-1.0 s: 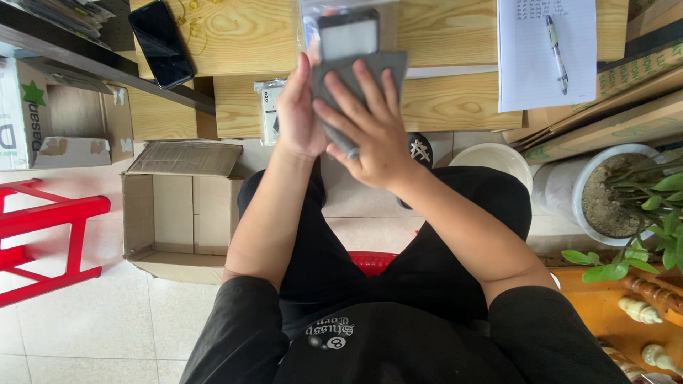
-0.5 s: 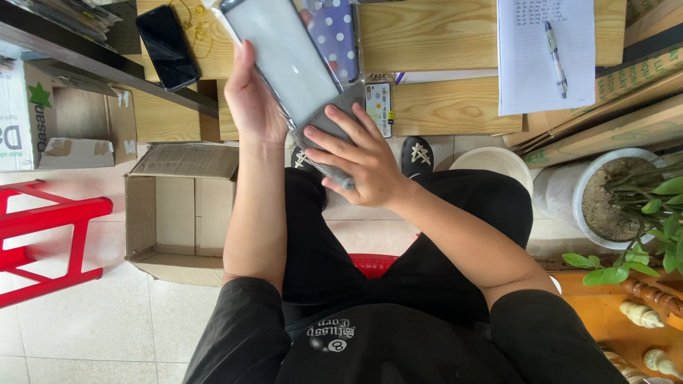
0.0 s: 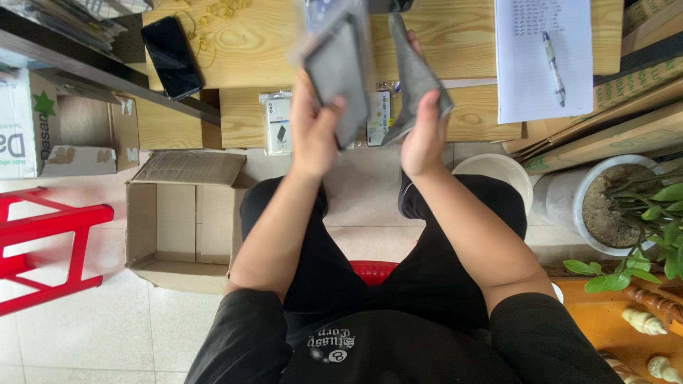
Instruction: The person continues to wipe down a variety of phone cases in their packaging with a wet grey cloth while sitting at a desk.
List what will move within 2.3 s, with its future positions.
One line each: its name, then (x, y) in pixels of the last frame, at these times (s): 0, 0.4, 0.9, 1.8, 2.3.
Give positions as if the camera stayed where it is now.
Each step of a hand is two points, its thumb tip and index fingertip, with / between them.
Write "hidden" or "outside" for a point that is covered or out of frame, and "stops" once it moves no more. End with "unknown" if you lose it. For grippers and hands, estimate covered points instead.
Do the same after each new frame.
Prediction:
sunflower phone case in clear bag: (339, 77) (318, 82) (328, 69) (339, 75) (388, 138)
grey cloth: (414, 85) (374, 119) (393, 122) (343, 129) (422, 68)
left hand: (342, 102)/(315, 57) (316, 102)/(271, 63) (314, 76)/(299, 47) (269, 79)/(311, 39) (388, 146)/(396, 84)
right hand: (435, 100)/(415, 49) (369, 101)/(362, 84) (402, 116)/(381, 102) (319, 199)/(301, 155) (396, 113)/(399, 56)

